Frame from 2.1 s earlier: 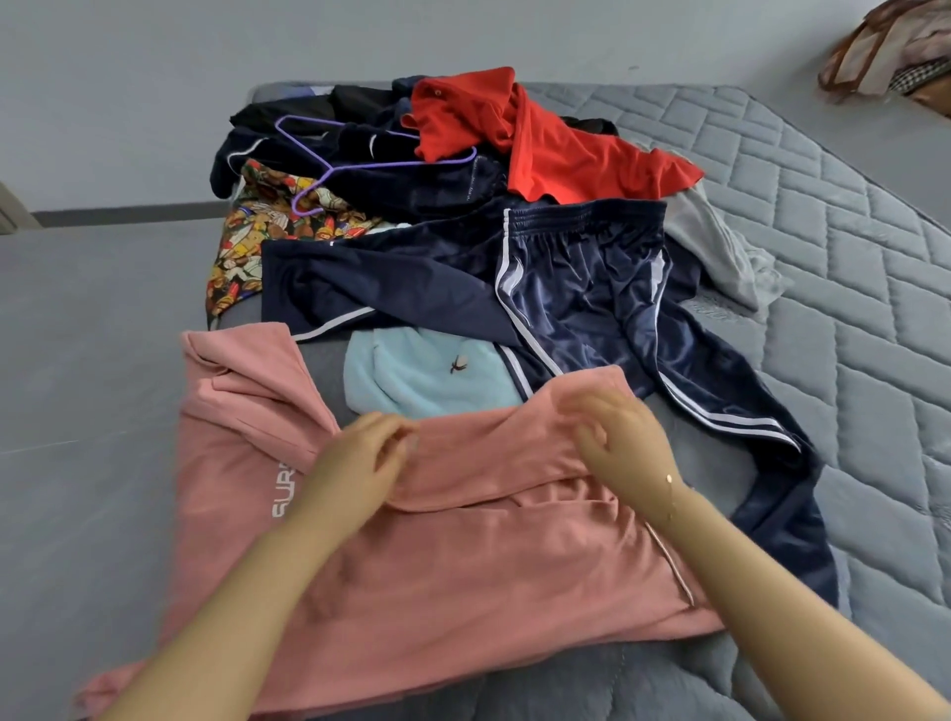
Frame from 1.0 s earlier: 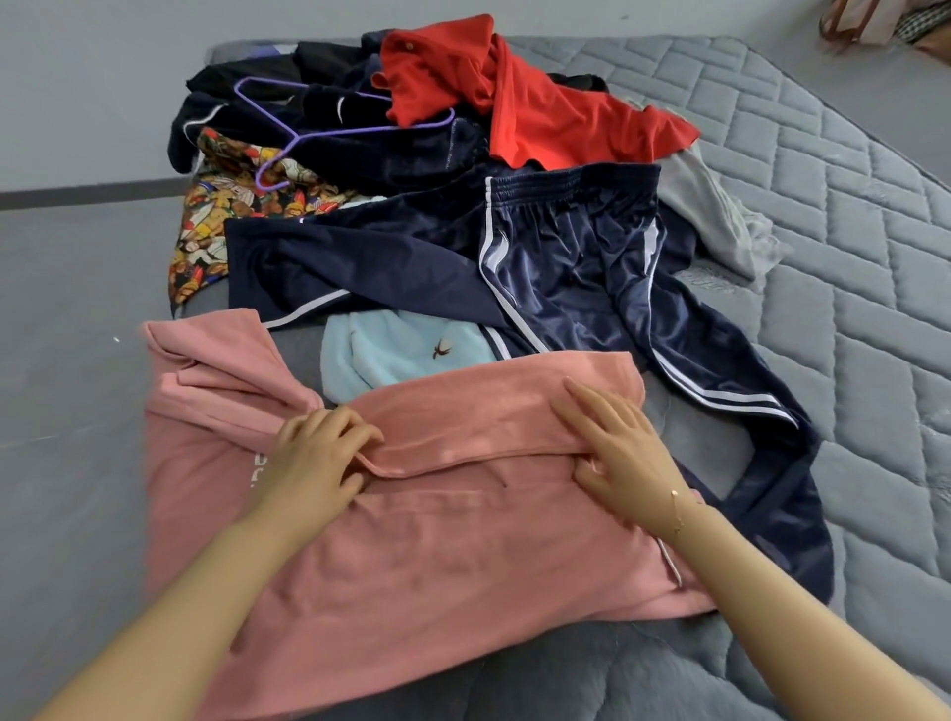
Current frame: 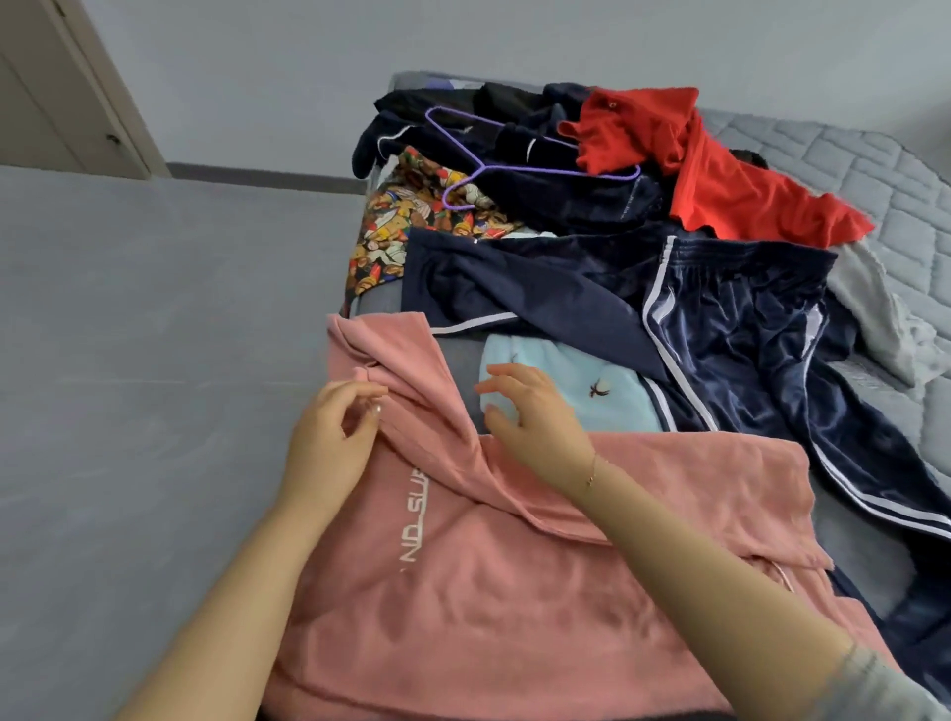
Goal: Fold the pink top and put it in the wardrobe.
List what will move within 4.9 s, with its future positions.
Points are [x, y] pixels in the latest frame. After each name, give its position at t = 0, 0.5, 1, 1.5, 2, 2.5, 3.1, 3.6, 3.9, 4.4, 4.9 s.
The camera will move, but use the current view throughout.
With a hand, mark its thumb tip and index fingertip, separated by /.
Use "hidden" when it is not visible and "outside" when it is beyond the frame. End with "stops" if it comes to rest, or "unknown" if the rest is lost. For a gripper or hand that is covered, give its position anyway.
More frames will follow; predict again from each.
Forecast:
pink pajama top with white piping: [513, 565] [471, 540] [482, 563] [496, 589] [485, 617] [548, 678] [597, 627] [592, 587] [575, 567] stops
left hand: [375, 412]/[389, 395] [357, 384]/[345, 369] [222, 407]/[258, 406] [262, 447]/[320, 453] [299, 590]/[324, 489] [391, 616]/[359, 615] [365, 712]/[351, 636] [438, 497]/[415, 508] [429, 467]/[424, 476] [538, 542]/[522, 474] [421, 509]/[391, 470]
right hand: [492, 411]/[478, 395] [383, 322]/[396, 340] [367, 477]/[379, 482] [351, 488]/[357, 439] [344, 454]/[370, 476] [575, 463]/[589, 391] [717, 518]/[709, 529] [842, 497]/[851, 517] [747, 509]/[757, 495] [635, 548]/[627, 496] [762, 555]/[754, 519]

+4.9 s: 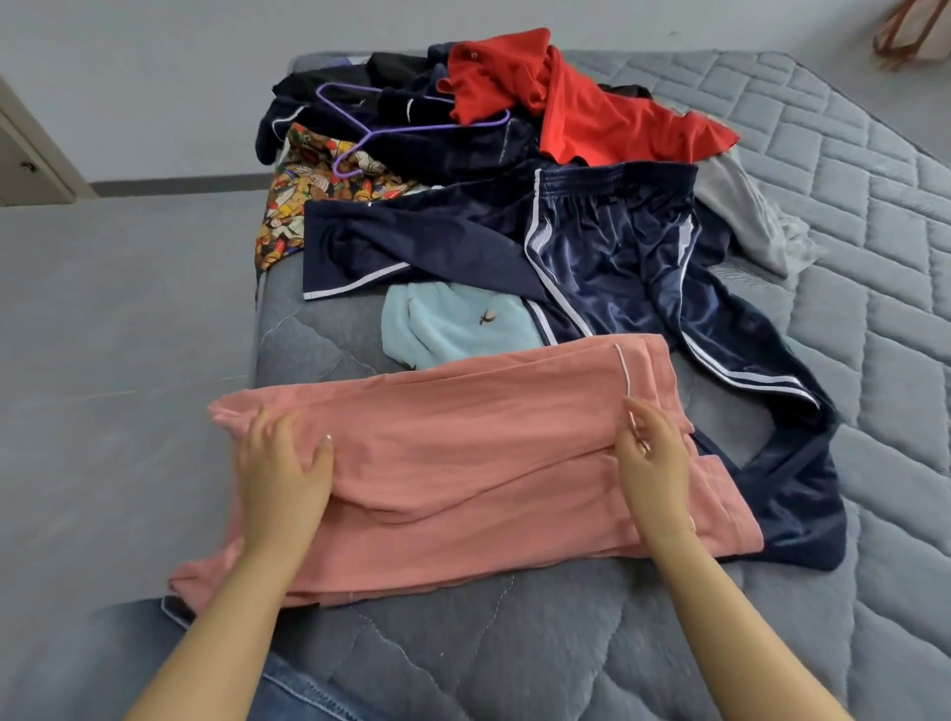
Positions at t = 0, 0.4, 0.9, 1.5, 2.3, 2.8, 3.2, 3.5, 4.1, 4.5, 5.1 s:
pink pajama top with white piping: [468, 468] [463, 472] [468, 477] [455, 483] [465, 482] [491, 474] [529, 474] [494, 490] [421, 505] [434, 504] [419, 488]
left hand: [324, 437]/[295, 409] [344, 453]/[303, 448] [341, 474]/[300, 453] [511, 471]/[500, 419] [507, 484]/[495, 429] [551, 464]/[547, 417] [634, 452]/[623, 418] [431, 429]/[442, 413] [409, 489]/[361, 459] [407, 497]/[382, 493] [397, 435]/[385, 409]
right hand: [624, 429]/[618, 402] [597, 413]/[602, 418] [624, 436]/[647, 429] [644, 410]/[671, 436] [631, 417]/[636, 419] [712, 388]/[690, 384] [800, 349]/[783, 347] [596, 389]/[574, 342] [510, 474]/[483, 446] [468, 505]/[430, 470] [453, 481]/[424, 428]

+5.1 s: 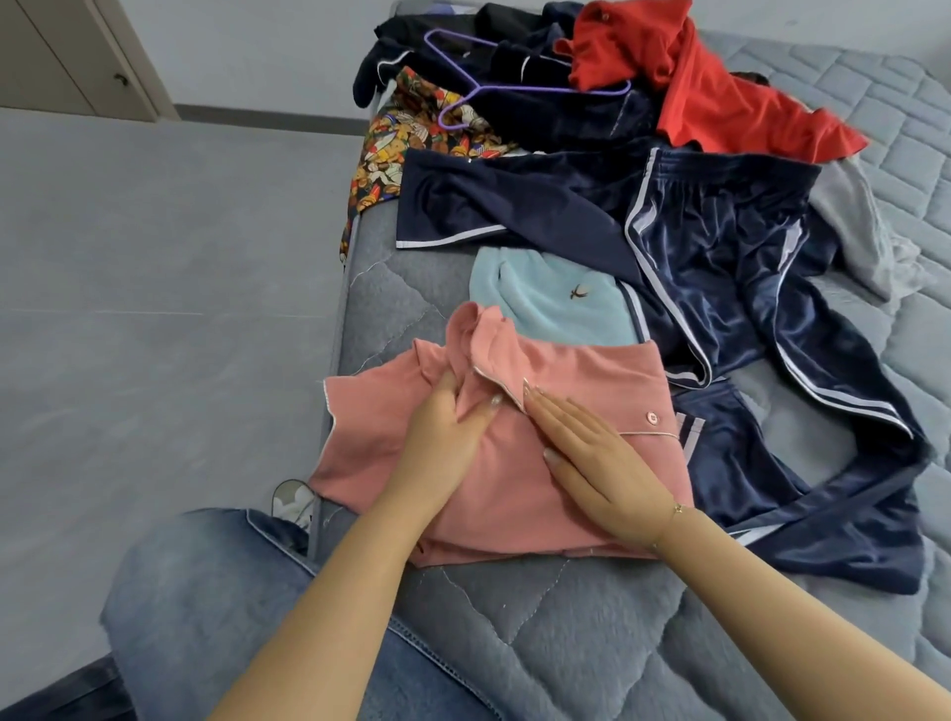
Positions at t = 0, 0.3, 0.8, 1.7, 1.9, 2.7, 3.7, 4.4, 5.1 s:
pink pajama top with white piping: [513, 446] [504, 440] [502, 448] [513, 456] [510, 452] [540, 468] [595, 494] [511, 462] [516, 470]
left hand: [499, 391]/[489, 365] [416, 428]/[392, 428] [414, 518]/[384, 516] [355, 500]/[337, 474] [286, 470]/[286, 454] [441, 442]/[433, 387] [547, 474]/[539, 450] [423, 501]/[399, 506] [430, 380]/[389, 408]
right hand: [545, 445]/[525, 389] [486, 470]/[456, 430] [530, 550]/[514, 491] [471, 601]/[459, 526] [396, 571]/[394, 494] [596, 503]/[574, 468] [686, 536]/[661, 521] [614, 493]/[604, 497] [619, 407]/[631, 426]

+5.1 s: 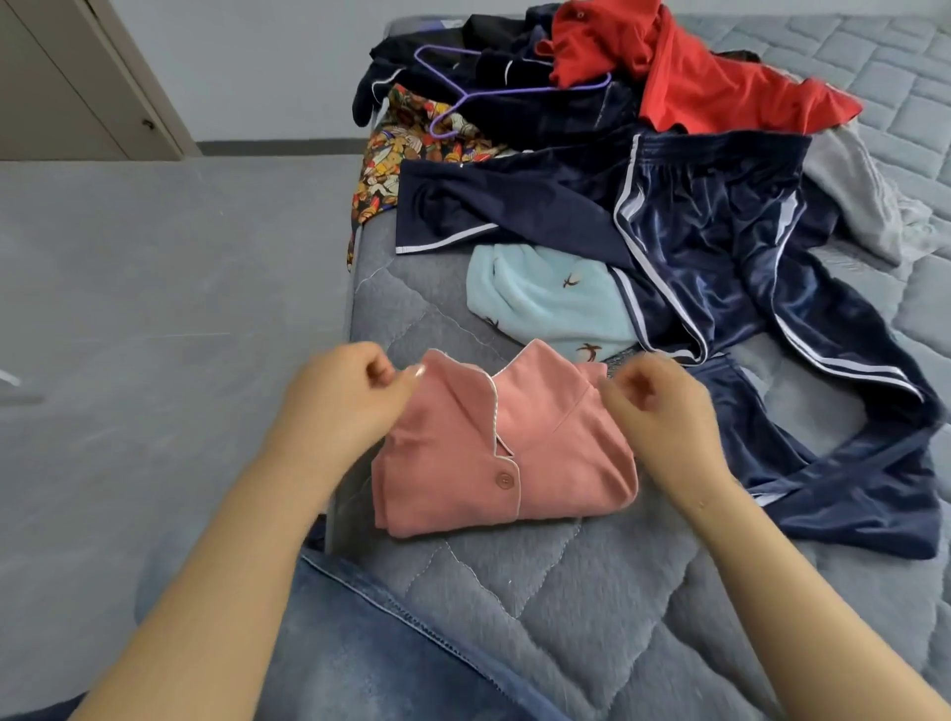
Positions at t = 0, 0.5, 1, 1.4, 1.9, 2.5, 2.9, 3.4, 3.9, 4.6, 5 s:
pink pajama top with white piping: [505, 446] [497, 454] [502, 447] [502, 437] [503, 434] [503, 450] [490, 435] [499, 450] [501, 454] [492, 448] [301, 355]
left hand: [419, 367]/[384, 395] [441, 387]/[440, 392] [411, 377]/[435, 390] [414, 346]/[431, 366] [412, 359]/[424, 366] [405, 420]/[407, 423] [370, 370]/[370, 381] [410, 496]/[400, 506] [407, 478]/[397, 478] [419, 416]/[419, 445] [182, 324]/[264, 339]
right hand: [603, 382]/[615, 400] [515, 381]/[533, 387] [589, 384]/[567, 381] [536, 360]/[546, 344] [577, 349]/[557, 364] [576, 382]/[565, 387] [590, 364]/[584, 376] [613, 480]/[611, 502] [618, 443]/[623, 469] [557, 399]/[551, 423] [396, 313]/[409, 322]

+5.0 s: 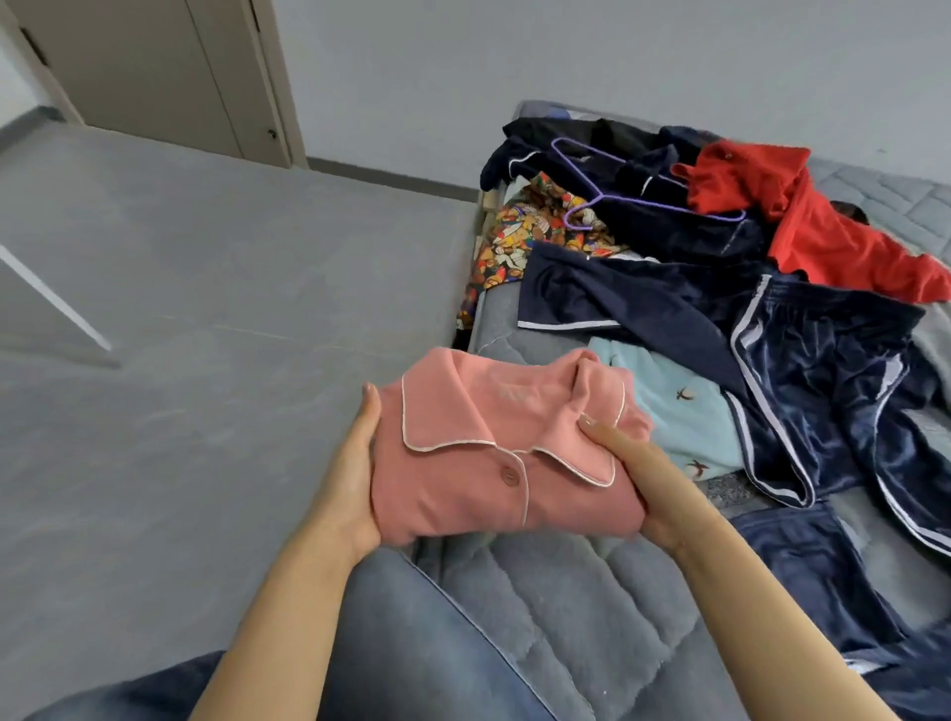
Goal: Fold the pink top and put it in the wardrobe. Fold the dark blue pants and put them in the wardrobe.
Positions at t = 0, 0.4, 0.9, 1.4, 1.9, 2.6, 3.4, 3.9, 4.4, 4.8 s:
pink pajama top with white piping: [508, 449] outside hidden hidden hidden hidden hidden hidden hidden hidden
left hand: [387, 385]/[439, 407] outside/[14, 245] unknown
right hand: [576, 418]/[565, 418] [174, 188]/[205, 200] unknown

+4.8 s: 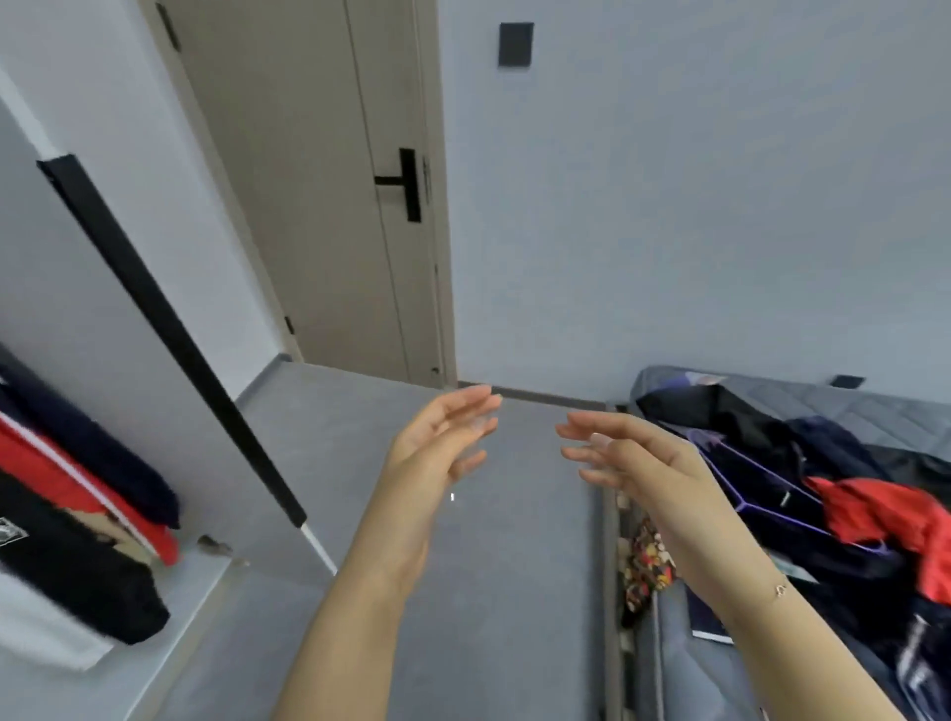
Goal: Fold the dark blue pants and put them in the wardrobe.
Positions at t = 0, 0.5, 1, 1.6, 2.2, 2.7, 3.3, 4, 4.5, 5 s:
left hand: [475, 422]/[493, 393] [722, 517]/[734, 499] [775, 670]/[787, 656] outside outside/[876, 713] [842, 719]/[829, 713] [718, 685]/[730, 689] outside outside outside
right hand: [596, 442]/[569, 423] [812, 557]/[787, 538] [851, 711]/[831, 696] outside outside outside [710, 717]/outside [393, 651]/[372, 639] outside outside

